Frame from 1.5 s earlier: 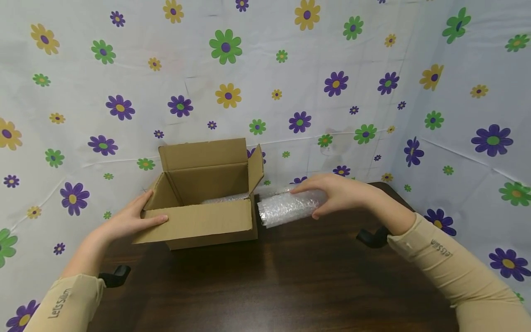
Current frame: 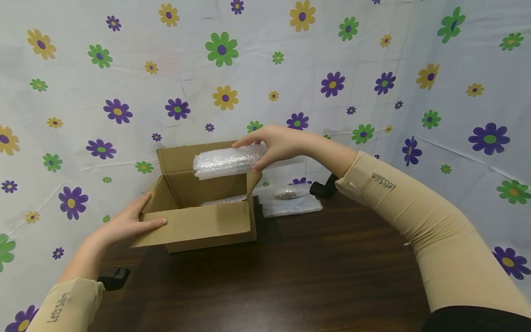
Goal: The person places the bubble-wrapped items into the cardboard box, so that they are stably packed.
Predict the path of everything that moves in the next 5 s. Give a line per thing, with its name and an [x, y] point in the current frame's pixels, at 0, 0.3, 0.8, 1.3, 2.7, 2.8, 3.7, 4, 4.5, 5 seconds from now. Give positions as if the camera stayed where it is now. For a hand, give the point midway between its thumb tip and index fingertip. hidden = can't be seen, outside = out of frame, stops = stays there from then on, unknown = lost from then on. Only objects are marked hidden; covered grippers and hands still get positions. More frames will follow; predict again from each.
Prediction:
thick white bubble-wrapped bundle: [230, 161] [210, 161] [188, 165] [181, 171] [187, 195] [187, 196] hidden hidden hidden hidden
right hand: [241, 159] [222, 159] [197, 163] [187, 171] [188, 194] [188, 195] [189, 192] [188, 182] [228, 154] [273, 162]

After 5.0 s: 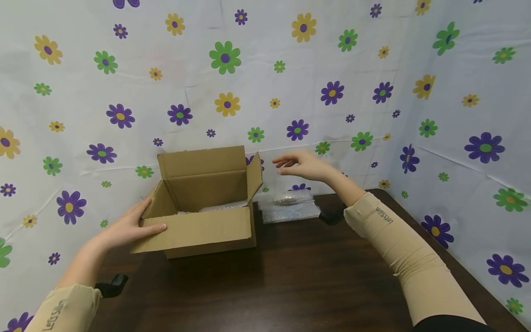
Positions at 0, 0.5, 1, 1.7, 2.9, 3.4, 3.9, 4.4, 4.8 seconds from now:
flat bluish bubble-wrapped packet: [290, 213] [290, 213] [290, 213] [289, 208] [291, 206] [290, 205] [290, 204] [287, 203] [288, 198]
right hand: [274, 167] [287, 197] [288, 211] [289, 214] [289, 218] [287, 218] [288, 218] [289, 214] [292, 210]

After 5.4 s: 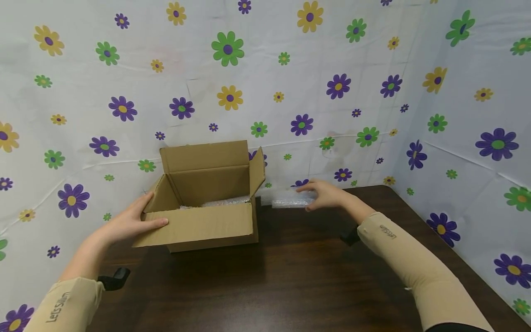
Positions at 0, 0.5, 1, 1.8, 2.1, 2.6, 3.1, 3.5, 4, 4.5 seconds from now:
flat bluish bubble-wrapped packet: [299, 199] [300, 196] [302, 193] [302, 179] [302, 171] [294, 154] [276, 148] [262, 147] [244, 144] [223, 147]
right hand: [301, 202] [305, 198] [309, 195] [311, 181] [312, 172] [304, 155] [284, 148] [268, 147] [252, 143] [229, 145]

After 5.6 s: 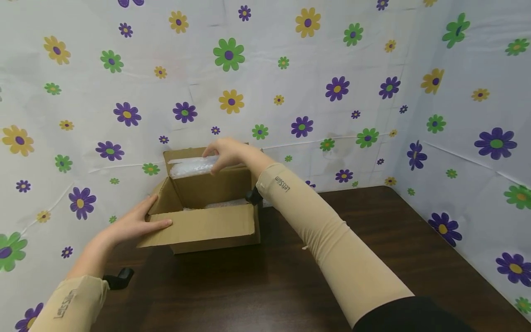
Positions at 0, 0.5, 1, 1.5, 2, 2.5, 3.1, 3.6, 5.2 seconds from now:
flat bluish bubble-wrapped packet: [197, 167] [194, 172] [196, 178] [198, 181] [215, 201] stops
right hand: [204, 165] [201, 171] [202, 176] [202, 180] [203, 178] [204, 175] [216, 158] [258, 147] [289, 191]

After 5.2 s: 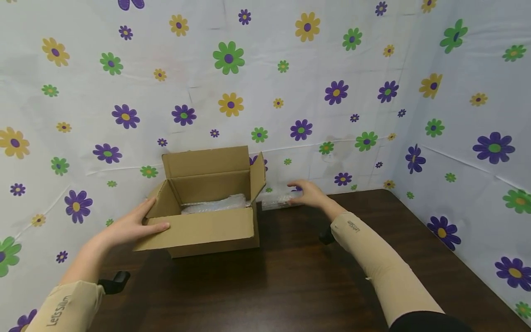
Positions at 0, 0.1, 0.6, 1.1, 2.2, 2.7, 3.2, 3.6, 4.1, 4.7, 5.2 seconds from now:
right hand: [288, 194] [288, 194] [288, 196] [285, 197] [285, 201] [284, 201] [284, 199] [285, 202] [288, 205] [292, 208] [296, 208]

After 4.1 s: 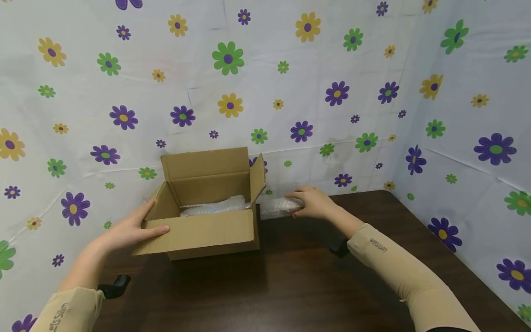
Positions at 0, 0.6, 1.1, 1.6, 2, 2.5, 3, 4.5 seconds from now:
bubble-wrapped brownish item: [287, 207] [289, 209] [291, 209] [294, 204] [292, 205] [285, 191] [254, 185] [195, 185]
right hand: [288, 207] [292, 210] [296, 210] [302, 204] [301, 204] [294, 189] [265, 183] [201, 184]

